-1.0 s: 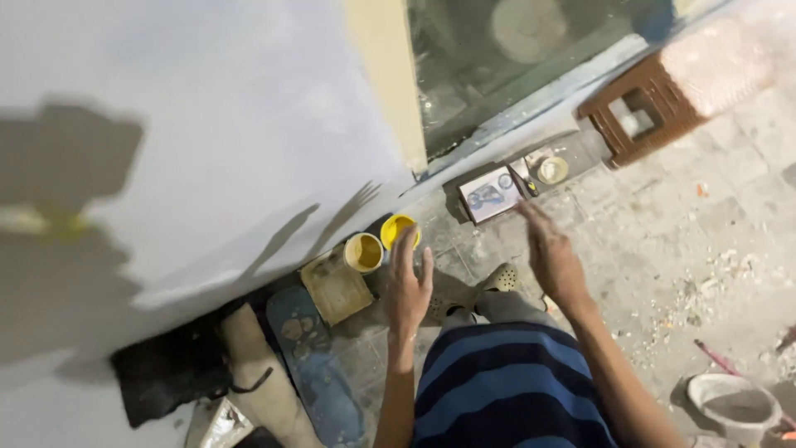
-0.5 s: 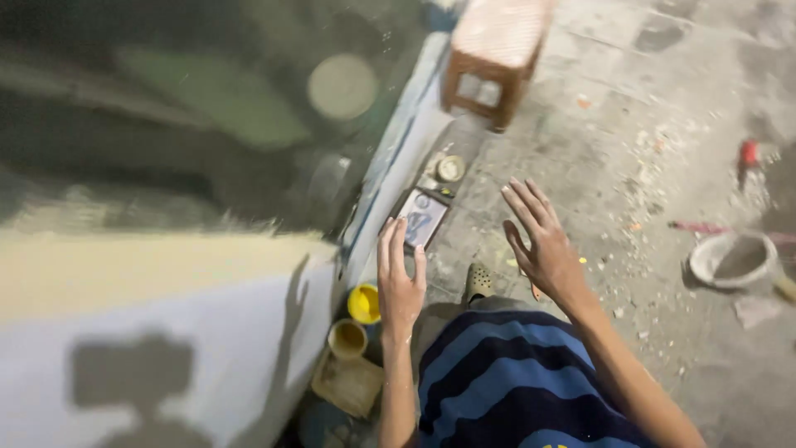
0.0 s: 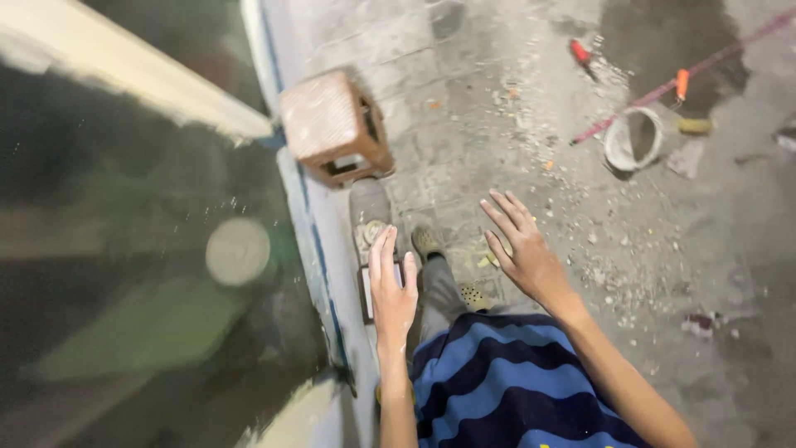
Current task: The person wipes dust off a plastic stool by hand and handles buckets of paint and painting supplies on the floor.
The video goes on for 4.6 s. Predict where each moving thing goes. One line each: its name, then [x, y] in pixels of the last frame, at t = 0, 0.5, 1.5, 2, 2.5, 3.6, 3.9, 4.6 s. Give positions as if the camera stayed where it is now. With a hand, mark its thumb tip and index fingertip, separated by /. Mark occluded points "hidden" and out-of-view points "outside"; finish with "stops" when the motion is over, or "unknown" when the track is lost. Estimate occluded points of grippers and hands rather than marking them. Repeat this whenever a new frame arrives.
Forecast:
left hand: [408, 255]/[393, 229] [457, 101]/[462, 70] outside outside outside outside outside outside/[781, 127]
right hand: [486, 236]/[482, 202] [526, 128]/[538, 97] outside outside outside outside outside outside

